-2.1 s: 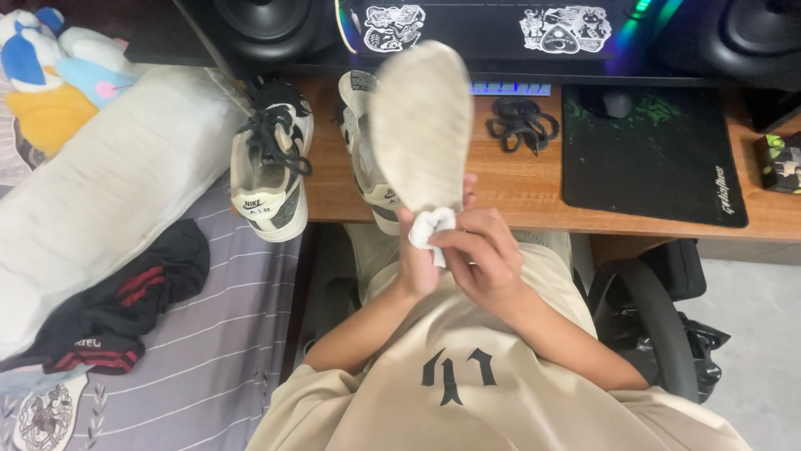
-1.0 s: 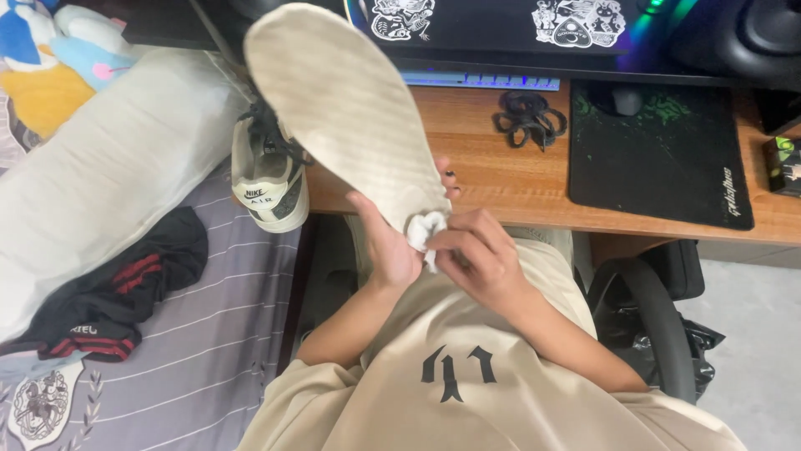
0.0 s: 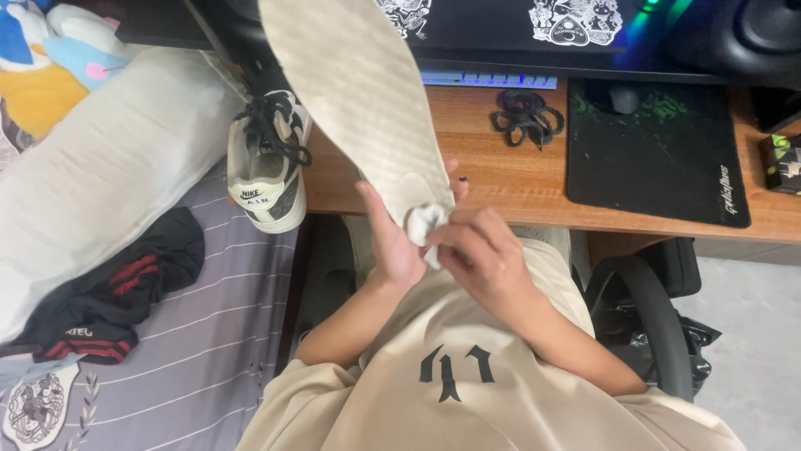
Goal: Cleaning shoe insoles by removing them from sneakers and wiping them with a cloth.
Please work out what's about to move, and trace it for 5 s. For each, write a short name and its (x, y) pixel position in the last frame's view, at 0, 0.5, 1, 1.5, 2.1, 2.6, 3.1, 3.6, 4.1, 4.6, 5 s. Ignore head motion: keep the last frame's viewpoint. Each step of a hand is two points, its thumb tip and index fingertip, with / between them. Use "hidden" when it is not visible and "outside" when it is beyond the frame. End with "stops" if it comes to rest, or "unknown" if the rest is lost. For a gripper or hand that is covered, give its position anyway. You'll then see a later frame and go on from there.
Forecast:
off-white shoe insole: (369, 115) (393, 113) (460, 115) (402, 113) (369, 140) (446, 164) (401, 175) (409, 181) (489, 190) (449, 207) (460, 213)
white wiping cloth: (424, 227) (420, 233) (450, 203) (450, 198) (428, 240) (441, 221) (450, 213) (431, 252) (466, 225) (464, 210) (454, 247)
left hand: (361, 186)/(441, 157) (375, 183)/(457, 163) (456, 209)/(451, 177) (392, 190)/(429, 151) (367, 198)/(406, 147) (432, 218)/(468, 194) (382, 219)/(426, 166) (365, 194)/(439, 159) (454, 223)/(478, 176) (429, 223)/(463, 161) (418, 240)/(473, 178)
right hand: (441, 236)/(433, 237) (434, 245)/(424, 248) (456, 216)/(454, 204) (470, 212)/(456, 195) (436, 244)/(425, 236) (457, 231)/(454, 225) (465, 214)/(458, 208) (436, 250)/(433, 254) (478, 225)/(478, 225) (484, 208)/(476, 204) (459, 251)/(464, 256)

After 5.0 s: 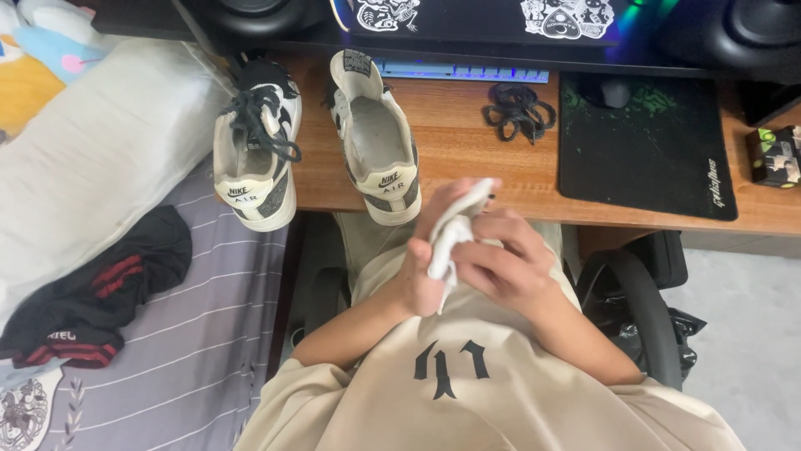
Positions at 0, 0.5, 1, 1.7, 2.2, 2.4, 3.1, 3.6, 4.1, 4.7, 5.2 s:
off-white shoe insole: (453, 210) (491, 219) (436, 221) (415, 216) (390, 209) (390, 210) (354, 202) (348, 197) (330, 197) (335, 201) (434, 211)
white wiping cloth: (447, 244) (515, 218) (469, 200) (457, 205) (417, 261) (444, 218) (429, 241) (400, 263) (422, 227) (458, 221) (485, 257)
left hand: (411, 238)/(467, 174) (457, 257)/(504, 189) (402, 234)/(443, 160) (357, 232)/(403, 155) (326, 212)/(390, 149) (321, 202)/(381, 143) (271, 200)/(332, 136) (271, 197)/(326, 136) (244, 206)/(294, 136) (255, 219)/(280, 144) (426, 206)/(409, 189)
right hand: (453, 249)/(458, 253) (523, 219)/(525, 228) (492, 195)/(483, 194) (475, 201)/(466, 199) (428, 258)/(424, 259) (454, 221)/(452, 213) (444, 242)/(437, 241) (415, 272)/(403, 271) (439, 235)/(430, 230) (472, 225)/(465, 226) (485, 280)/(491, 274)

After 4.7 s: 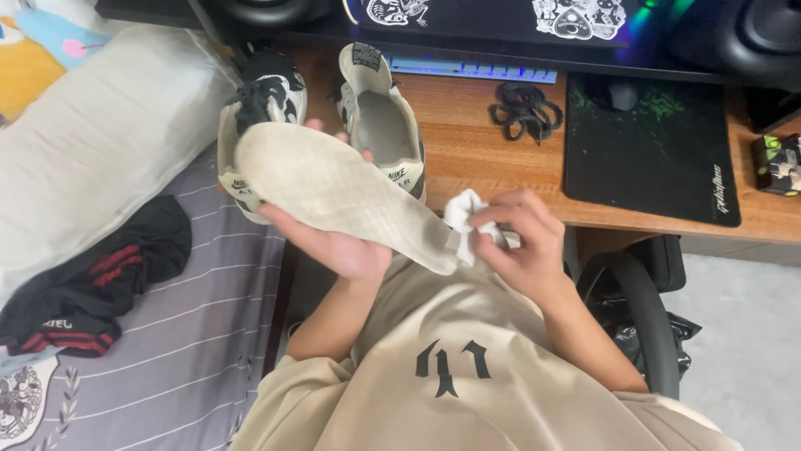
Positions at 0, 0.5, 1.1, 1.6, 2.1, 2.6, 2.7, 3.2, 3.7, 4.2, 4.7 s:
off-white shoe insole: (343, 194) (443, 207) (480, 222) (472, 203) (497, 199) (505, 215) (508, 218) (475, 212) (508, 202) (485, 214) (477, 196)
white wiping cloth: (466, 218) (493, 254) (526, 192) (459, 240) (501, 223) (522, 202) (538, 194) (466, 250) (521, 217) (513, 214) (461, 240)
left hand: (262, 210)/(289, 134) (435, 201)/(418, 184) (491, 236)/(481, 171) (480, 229)/(472, 150) (488, 233)/(504, 168) (475, 236)/(519, 176) (478, 233)/(522, 179) (480, 242)/(488, 157) (483, 242)/(522, 178) (474, 276)/(494, 178) (482, 260)/(465, 152)
right hand: (480, 222)/(473, 223) (493, 277)/(499, 272) (512, 208)/(557, 193) (467, 245)/(461, 243) (503, 217)/(494, 235) (518, 191)/(521, 206) (535, 183)/(543, 199) (476, 249)/(474, 260) (520, 208)/(517, 226) (523, 206)/(509, 225) (473, 241)/(466, 252)

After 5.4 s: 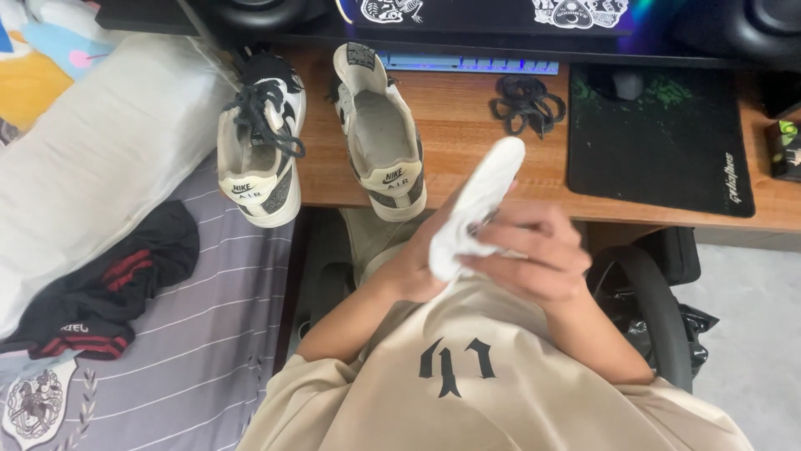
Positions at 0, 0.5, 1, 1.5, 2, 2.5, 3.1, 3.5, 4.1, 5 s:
off-white shoe insole: (476, 203) (502, 217) (468, 202) (504, 204) (498, 212) (471, 205) (503, 196) (460, 176) (432, 157) (411, 154)
white wiping cloth: (452, 251) (547, 165) (485, 212) (499, 235) (551, 171) (440, 260) (520, 202) (483, 197) (436, 246) (428, 248)
left hand: (461, 247)/(480, 181) (476, 225)/(522, 175) (454, 241)/(461, 160) (484, 245)/(508, 184) (470, 268)/(515, 186) (478, 182)/(479, 220) (483, 247)/(504, 183) (458, 212)/(466, 150) (390, 190)/(455, 167) (384, 191)/(447, 171)
right hand: (474, 259)/(470, 260) (553, 161)/(555, 173) (494, 209)/(502, 227) (509, 236)/(520, 250) (558, 155)/(556, 181) (483, 271)/(461, 264) (538, 193)/(528, 227) (498, 189)/(498, 210) (447, 250)/(455, 262) (440, 256)/(433, 257)

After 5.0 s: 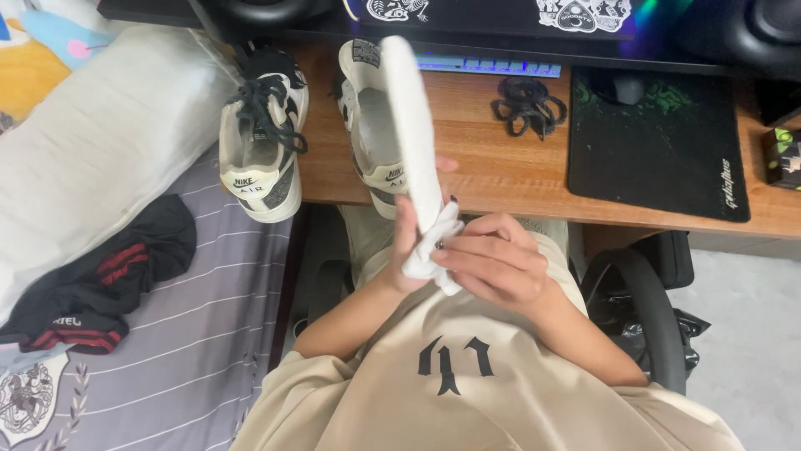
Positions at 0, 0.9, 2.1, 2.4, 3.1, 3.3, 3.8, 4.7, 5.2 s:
off-white shoe insole: (417, 153) (429, 168) (396, 155) (409, 151) (406, 138) (475, 127) (407, 128) (369, 127) (387, 116)
white wiping cloth: (433, 247) (441, 236) (421, 272) (450, 232) (431, 253) (482, 195) (423, 263) (419, 261) (452, 227)
left hand: (389, 189)/(452, 171) (450, 188)/(477, 180) (355, 179)/(433, 159) (352, 153)/(450, 149) (360, 170)/(450, 157) (452, 178)/(494, 167) (375, 166)/(460, 157) (347, 167)/(415, 161) (418, 181)/(473, 142)
right hand: (444, 254)/(438, 255) (455, 242)/(451, 239) (426, 287)/(412, 286) (468, 231)/(463, 230) (448, 270)/(440, 264) (508, 179)/(493, 177) (430, 279)/(422, 274) (427, 275)/(417, 274) (465, 224)/(458, 230)

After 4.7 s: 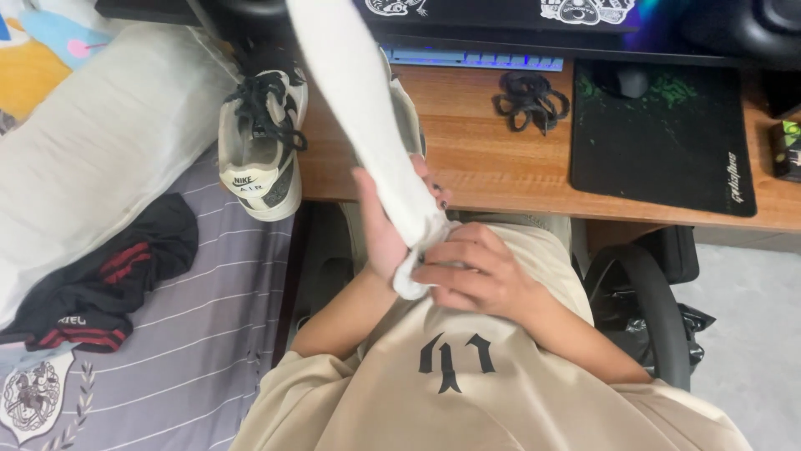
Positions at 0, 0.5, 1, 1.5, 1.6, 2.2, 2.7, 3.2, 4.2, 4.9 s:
off-white shoe insole: (369, 125) (388, 115) (402, 115) (390, 134) (398, 127) (497, 167) (334, 133) (411, 140) (502, 129) (354, 127)
white wiping cloth: (421, 261) (454, 226) (445, 210) (416, 248) (420, 244) (507, 152) (404, 245) (447, 217) (521, 155) (415, 229)
left hand: (348, 166)/(417, 160) (419, 180)/(475, 140) (408, 147)/(449, 122) (374, 166)/(386, 127) (392, 165)/(374, 118) (480, 199)/(482, 145) (351, 177)/(383, 145) (391, 177)/(429, 178) (472, 233)/(479, 221) (336, 159)/(309, 107)
right hand: (429, 275)/(418, 274) (467, 223)/(460, 229) (459, 210)/(456, 208) (442, 289)/(417, 281) (442, 286)/(417, 276) (515, 166)/(515, 154) (427, 285)/(405, 278) (460, 216)/(450, 228) (541, 165)/(526, 159) (432, 259)/(418, 259)

